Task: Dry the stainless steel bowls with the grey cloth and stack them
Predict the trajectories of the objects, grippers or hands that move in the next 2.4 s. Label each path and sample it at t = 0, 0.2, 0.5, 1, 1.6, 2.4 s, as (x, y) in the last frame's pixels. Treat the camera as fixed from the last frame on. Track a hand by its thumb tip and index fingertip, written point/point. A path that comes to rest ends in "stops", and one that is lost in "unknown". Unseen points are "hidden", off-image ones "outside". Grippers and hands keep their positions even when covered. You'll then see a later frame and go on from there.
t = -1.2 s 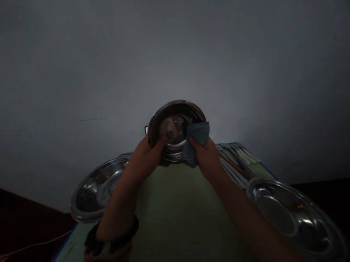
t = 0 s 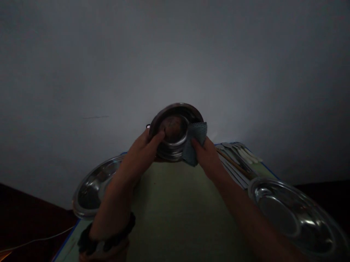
stainless steel bowl: (176, 132) (172, 156) (177, 170) (181, 127) (180, 164) (177, 130)
grey cloth: (194, 142) (193, 144) (187, 141) (199, 139) (194, 140) (193, 141)
left hand: (166, 132)/(166, 129) (168, 148)/(170, 144) (170, 151)/(178, 152) (170, 131)/(168, 124) (172, 150)/(178, 152) (168, 130)/(167, 126)
right hand: (192, 138)/(190, 135) (191, 144)/(189, 143) (187, 145)/(186, 144) (194, 136)/(194, 134) (194, 144)/(193, 143) (194, 137)/(190, 139)

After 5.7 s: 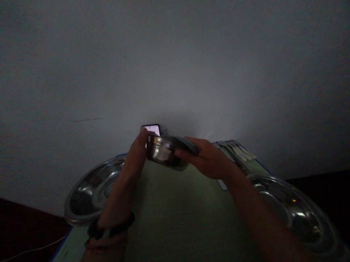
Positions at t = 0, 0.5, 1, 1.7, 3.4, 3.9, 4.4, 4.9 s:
stainless steel bowl: (167, 152) (163, 163) (166, 185) (173, 142) (191, 158) (176, 145) (170, 131) (173, 148)
grey cloth: (182, 143) (198, 120) (166, 155) (202, 141) (215, 141) (206, 140) (196, 138) (178, 139)
left hand: (146, 126)/(158, 134) (157, 137)/(158, 154) (162, 148)/(162, 153) (143, 121)/(150, 143) (168, 136)/(174, 145) (145, 129)/(156, 139) (147, 142)/(165, 133) (177, 135)/(187, 150)
right hand: (176, 153)/(175, 157) (209, 117)/(199, 119) (162, 154)/(167, 135) (207, 124)/(195, 122) (203, 129)/(197, 135) (200, 123)/(192, 125) (204, 130)/(199, 117) (181, 139)/(175, 125)

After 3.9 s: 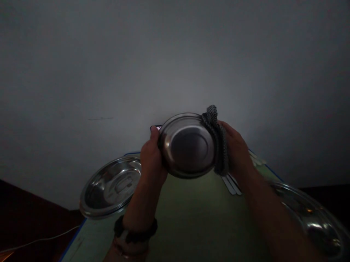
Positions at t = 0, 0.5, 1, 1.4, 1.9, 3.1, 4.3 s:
stainless steel bowl: (188, 146) (182, 132) (186, 148) (189, 162) (182, 152) (177, 163) (181, 166)
grey cloth: (218, 142) (207, 139) (190, 140) (187, 131) (206, 137) (214, 129) (202, 149)
left hand: (159, 129)/(168, 139) (162, 141)/(177, 133) (190, 135)/(198, 151) (183, 132)/(192, 139) (166, 125)/(170, 143) (176, 142)/(174, 159) (168, 135)/(172, 144)
right hand: (213, 125)/(204, 127) (217, 132)/(211, 119) (193, 140)/(187, 126) (192, 138)/(190, 121) (209, 130)/(193, 130) (222, 120)/(212, 129) (197, 135)/(191, 145)

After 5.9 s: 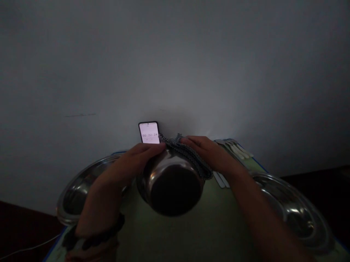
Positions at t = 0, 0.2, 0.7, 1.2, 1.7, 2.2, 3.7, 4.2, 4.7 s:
stainless steel bowl: (172, 182) (170, 173) (171, 143) (174, 155) (170, 182) (167, 141) (167, 161) (162, 146) (150, 134)
grey cloth: (188, 153) (189, 147) (203, 138) (205, 139) (186, 151) (198, 136) (199, 141) (196, 142) (173, 161)
left hand: (163, 144)/(163, 150) (164, 138)/(166, 149) (143, 127)/(151, 133) (156, 130)/(162, 137) (169, 142)/(172, 153) (140, 132)/(149, 132) (147, 128)/(152, 131) (137, 122)/(146, 129) (123, 125)/(139, 134)
right hand: (181, 139)/(180, 153) (183, 134)/(178, 147) (197, 130)/(190, 129) (195, 129)/(188, 131) (181, 137)/(174, 145) (199, 130)/(184, 130) (190, 134)/(183, 132) (191, 132)/(183, 125) (173, 149)/(165, 152)

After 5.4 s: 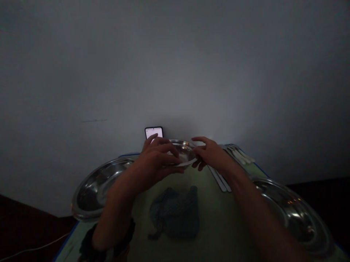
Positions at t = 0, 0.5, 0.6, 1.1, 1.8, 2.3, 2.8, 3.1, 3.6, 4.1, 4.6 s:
stainless steel bowl: (176, 154) (184, 145) (189, 155) (208, 172) (203, 166) (233, 179) (284, 212) stops
shallow stainless steel bowl: (290, 215) (290, 215) (290, 215) (275, 211) (211, 159) (234, 172) (279, 205) (281, 210) stops
stainless steel bowl with label: (101, 186) (101, 186) (101, 186) (101, 186) (101, 186) (101, 186) (101, 186) (101, 186) (101, 186) (104, 188) (168, 151)
left hand: (183, 173)/(183, 168) (171, 148)/(170, 145) (177, 155)/(177, 151) (200, 154)/(198, 158) (190, 150)/(194, 153) (218, 163)/(221, 170) (261, 198)/(251, 210) (217, 190)/(210, 198) (143, 175)/(137, 181) (130, 174)/(128, 172) (160, 183)/(167, 162)
right hand: (191, 148)/(190, 139) (207, 137)/(207, 126) (218, 140)/(212, 134) (275, 194)/(266, 188) (224, 151)/(219, 146) (242, 157)/(237, 159) (281, 183)/(276, 181) (227, 185)/(225, 178) (168, 187)/(166, 182) (168, 182)/(167, 181) (186, 160)/(183, 150)

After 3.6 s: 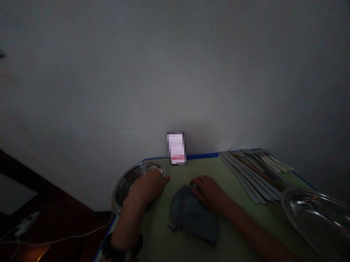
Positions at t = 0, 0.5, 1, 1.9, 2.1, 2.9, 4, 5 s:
grey cloth: (194, 216) (194, 216) (194, 216) (199, 221) (221, 190) (207, 164) (211, 177) (203, 180)
stainless steel bowl with label: (137, 184) (137, 187) (194, 155) (171, 170) (174, 179) (205, 211) stops
left hand: (169, 177)/(163, 183) (159, 175)/(156, 173) (190, 185)/(196, 165) (153, 157)/(153, 152) (160, 161)/(160, 158) (195, 167)/(195, 156) (203, 179)/(198, 151) (195, 161)/(181, 140)
right hand: (192, 190)/(190, 186) (192, 185)/(190, 184) (213, 164)/(208, 154) (217, 208)/(211, 202) (230, 178)/(226, 179) (224, 161)/(216, 153) (216, 161)/(216, 158) (222, 145)/(224, 134)

